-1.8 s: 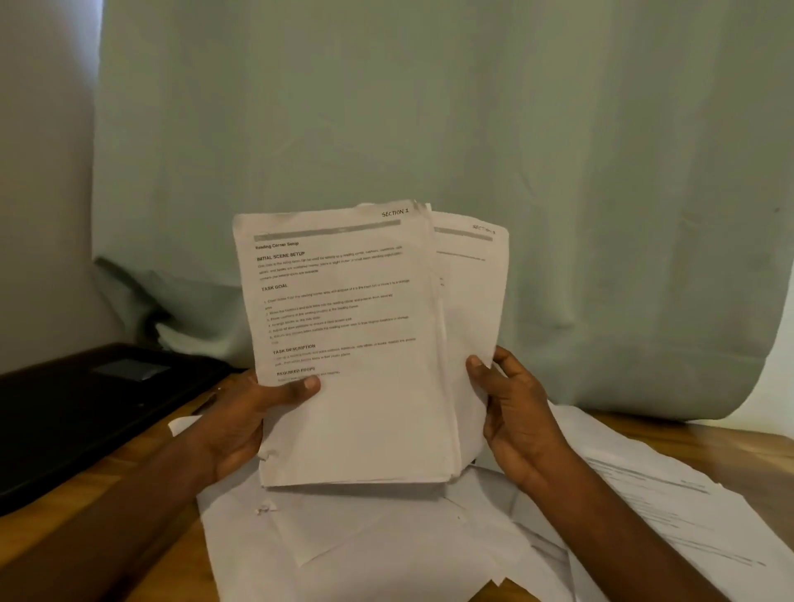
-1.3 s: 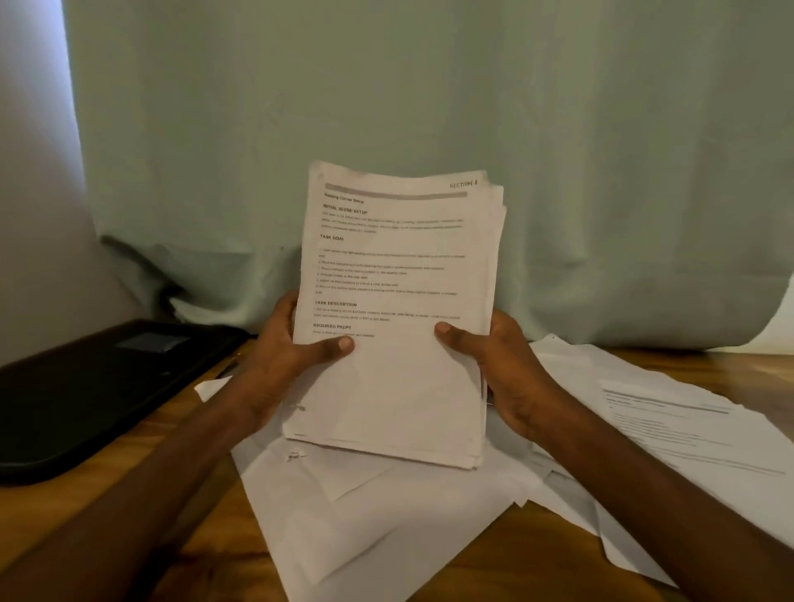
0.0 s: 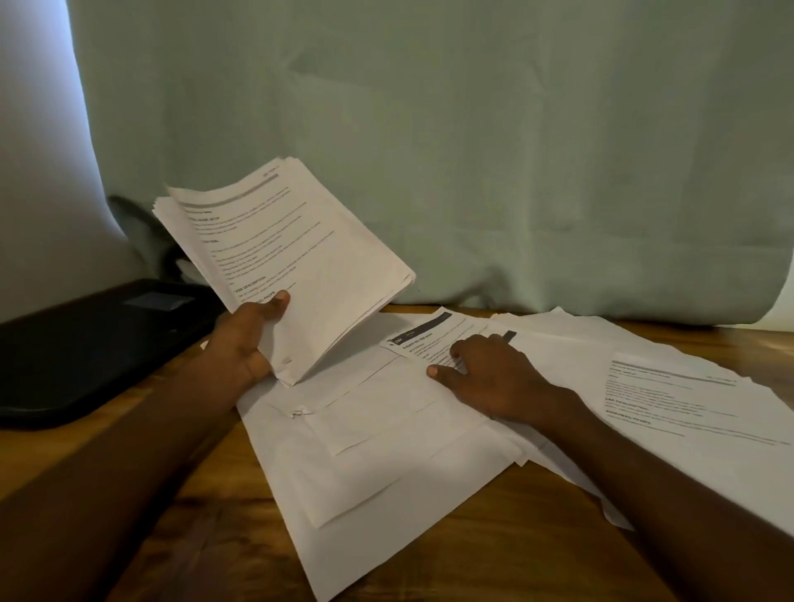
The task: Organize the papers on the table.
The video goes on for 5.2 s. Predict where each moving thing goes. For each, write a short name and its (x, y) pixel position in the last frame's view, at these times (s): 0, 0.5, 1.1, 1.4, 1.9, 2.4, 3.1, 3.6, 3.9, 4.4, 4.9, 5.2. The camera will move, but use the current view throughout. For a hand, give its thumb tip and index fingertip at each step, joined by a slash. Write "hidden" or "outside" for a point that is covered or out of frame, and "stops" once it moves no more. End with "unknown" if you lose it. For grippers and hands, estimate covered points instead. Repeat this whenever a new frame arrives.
stack of printed papers: (288, 261) (297, 261) (224, 243) (206, 232) (211, 232) (140, 190) (303, 210) (291, 233) (271, 231) (264, 237) (229, 224) (169, 189)
sheet with two dark bands: (465, 360) (459, 369) (557, 365) (589, 392) stops
printed sheet with grey header: (347, 372) (347, 372) (347, 372) (293, 360) (264, 360) (352, 212) (431, 154) (425, 257) (485, 307) (502, 344) stops
sheet with two dark bands: (378, 407) (378, 407) (378, 407) (378, 407) (378, 407) (378, 407) (378, 407) (378, 407) (378, 407) (378, 407) (342, 357) (399, 230)
left hand: (289, 293)/(282, 287) (296, 295)/(285, 284) (244, 274)/(226, 271) (231, 273)/(220, 261) (236, 270)/(224, 255) (193, 232)/(198, 228) (303, 270)/(309, 238) (293, 278)/(292, 253) (278, 277)/(278, 252) (276, 278)/(277, 259) (248, 264)/(239, 248) (216, 245)/(210, 226)
right hand: (428, 365)/(455, 359) (453, 356)/(473, 346) (421, 336)/(438, 327) (271, 398)/(330, 352) (277, 386)/(319, 363) (429, 266)/(428, 258) (425, 293)/(422, 278) (468, 283)/(480, 281) (527, 324)/(549, 316) (432, 314)/(475, 283) (357, 360)/(372, 375) (447, 275)/(435, 266)

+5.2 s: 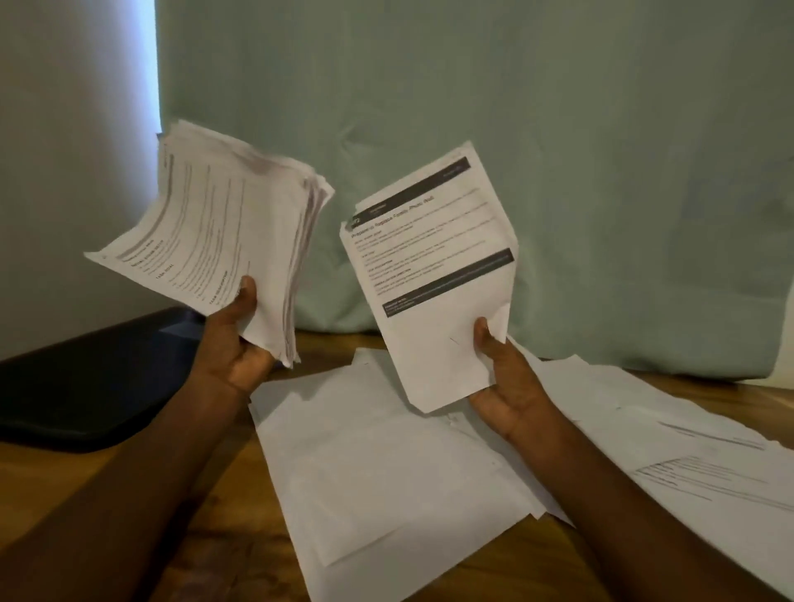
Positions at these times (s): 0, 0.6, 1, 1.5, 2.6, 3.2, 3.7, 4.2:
stack of printed papers: (226, 233) (296, 247) (297, 260) (286, 259) (250, 240) (298, 245) (301, 263) (278, 270)
sheet with two dark bands: (432, 279) (444, 280) (501, 355) (543, 383) stops
sheet with two dark bands: (378, 490) (378, 490) (378, 490) (378, 490) (456, 276) (455, 281) (451, 368) (464, 397)
left hand: (260, 284)/(257, 267) (314, 297)/(310, 273) (303, 306)/(303, 281) (302, 301)/(296, 278) (272, 285)/(271, 268) (306, 300)/(312, 272) (303, 307)/(313, 285) (288, 308)/(281, 293)
right hand: (472, 320)/(459, 311) (471, 325)/(461, 318) (524, 361)/(559, 351) (406, 364)/(429, 331) (477, 317)/(457, 300) (471, 324)/(455, 302) (515, 369)/(513, 358) (318, 448)/(333, 401)

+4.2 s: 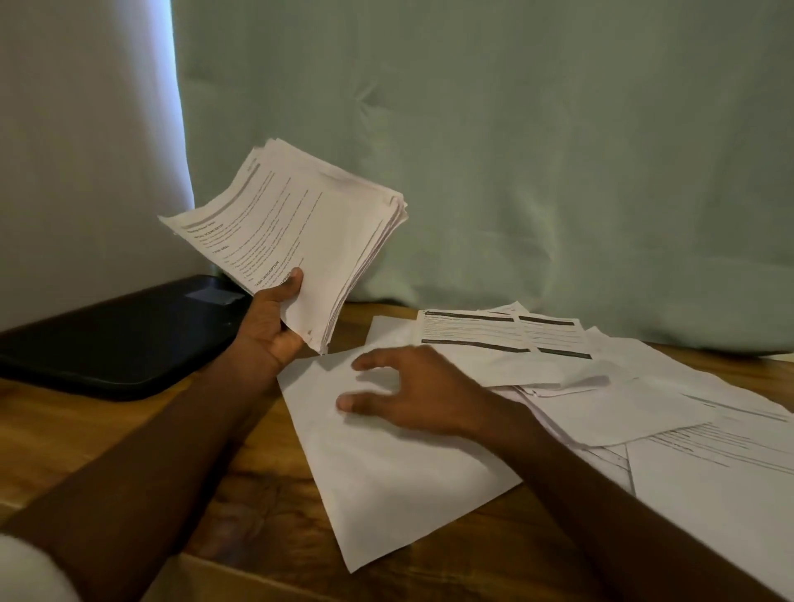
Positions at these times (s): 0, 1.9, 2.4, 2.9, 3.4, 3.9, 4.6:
stack of printed papers: (298, 236) (352, 240) (347, 234) (345, 232) (405, 244) (433, 257) (434, 277)
printed sheet with grey header: (583, 382) hidden hidden hidden (609, 367) (554, 385) (524, 408)
sheet with two dark bands: (558, 350) (558, 350) (558, 350) (558, 360) (522, 358) (391, 456) (391, 456)
sheet with two dark bands: (391, 453) (500, 299) (436, 338) (374, 364) stops
left hand: (307, 274)/(301, 259) (352, 281)/(353, 265) (346, 279)/(342, 259) (341, 281)/(347, 256) (402, 285)/(403, 262) (436, 280)/(434, 273) (438, 301)/(436, 293)
right hand: (339, 404)/(352, 363) (531, 288)/(523, 273) (477, 316)/(473, 320) (525, 334)/(523, 328) (504, 372)/(496, 366) (536, 384)/(539, 386) (529, 378)/(564, 383)

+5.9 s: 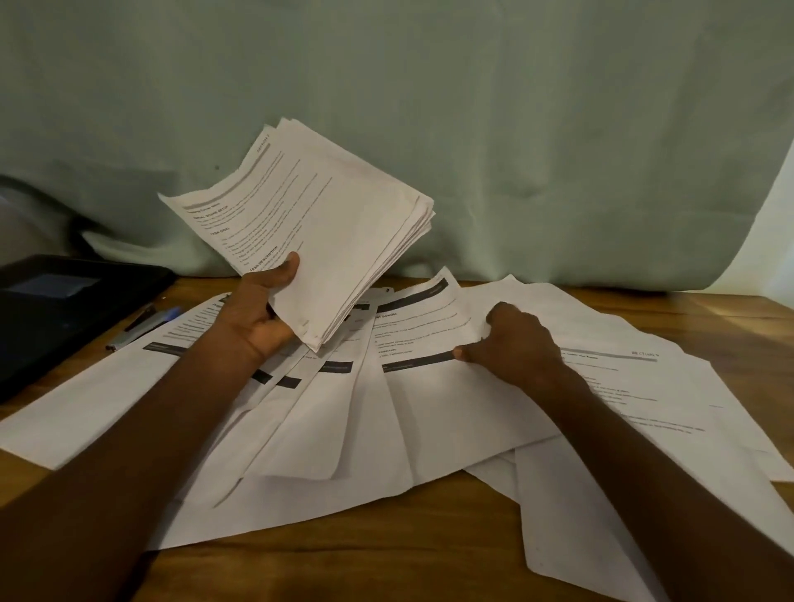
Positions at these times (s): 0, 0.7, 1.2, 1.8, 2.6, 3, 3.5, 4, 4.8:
stack of printed papers: (304, 226) (269, 152) (321, 201) (378, 266) (423, 276) (414, 270) (365, 233) (372, 191) (379, 242)
sheet with two dark bands: (447, 385) (437, 268) (316, 413) (316, 413) (316, 413) (316, 413) (316, 413) (316, 413) hidden
printed sheet with grey header: (633, 453) (633, 453) (633, 453) (610, 452) (583, 471) (572, 464) (496, 412) (461, 315) (314, 465)
blank white sheet: hidden hidden hidden hidden hidden hidden (646, 469) (646, 469) (544, 395)
left hand: (305, 261)/(309, 248) (266, 199)/(272, 180) (317, 246)/(322, 232) (374, 300)/(376, 276) (409, 313)/(412, 284) (397, 302)/(399, 274) (355, 270)/(358, 239) (344, 236)/(352, 209) (369, 284)/(374, 253)
right hand: (454, 348)/(487, 327) (508, 284)/(512, 256) (399, 330)/(387, 323) (544, 345)/(592, 329) (583, 320)/(613, 338) (579, 314)/(603, 331) (536, 327)/(534, 314) (542, 267)/(543, 248) (518, 331)/(557, 311)

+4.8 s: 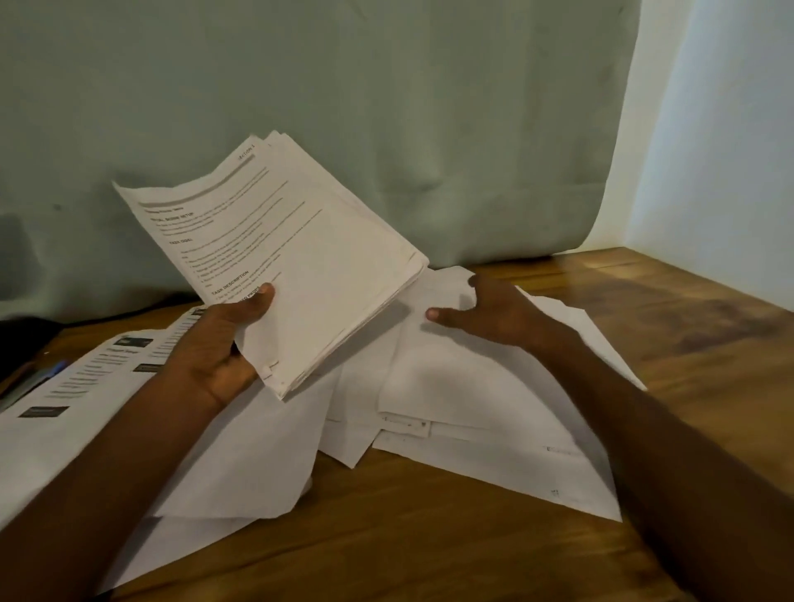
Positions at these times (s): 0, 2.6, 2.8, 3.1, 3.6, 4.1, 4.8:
stack of printed papers: (275, 254) hidden (192, 290) (218, 232) (293, 219) (284, 219) (117, 137)
blank white sheet: (453, 366) (329, 394) stops
printed sheet with grey header: (407, 426) (401, 340) (394, 347) (392, 354) (411, 348) (412, 349) (337, 201)
right hand: (422, 314)/(457, 289) (458, 297)/(452, 291) (405, 324)/(417, 307) (381, 378)/(401, 319) (425, 320)/(425, 314) (401, 351)/(446, 334) (377, 276)/(342, 255)

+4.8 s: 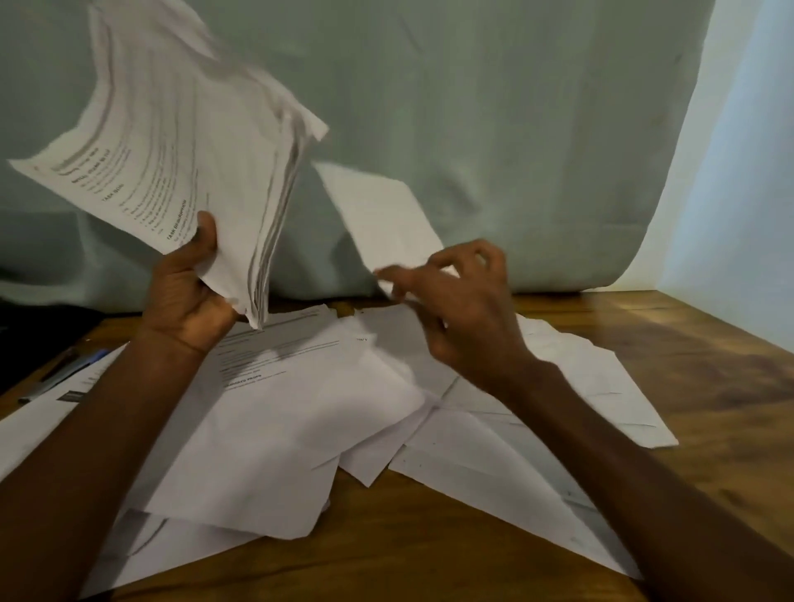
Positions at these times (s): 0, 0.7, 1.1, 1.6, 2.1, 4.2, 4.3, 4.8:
stack of printed papers: (186, 149) (243, 203) (286, 221) (337, 230) (359, 251) (275, 290) (264, 288) (217, 264)
printed sheet with grey header: (385, 223) (351, 393) (365, 382) (354, 380) (277, 448) stops
printed sheet with grey header: hidden hidden hidden hidden (454, 379) (415, 375) (431, 366) (395, 275)
left hand: (220, 225)/(229, 203) (257, 260)/(262, 245) (288, 279)/(296, 254) (321, 276)/(324, 247) (343, 296)/(333, 264) (268, 325)/(262, 307) (271, 325)/(265, 303) (239, 296)/(234, 274)
right hand: (412, 298)/(382, 275) (445, 337)/(491, 361) (429, 374)/(457, 373) (436, 342)/(440, 339) (470, 284)/(445, 293) (433, 365)/(468, 344) (457, 345)/(476, 321) (446, 290)/(443, 240)

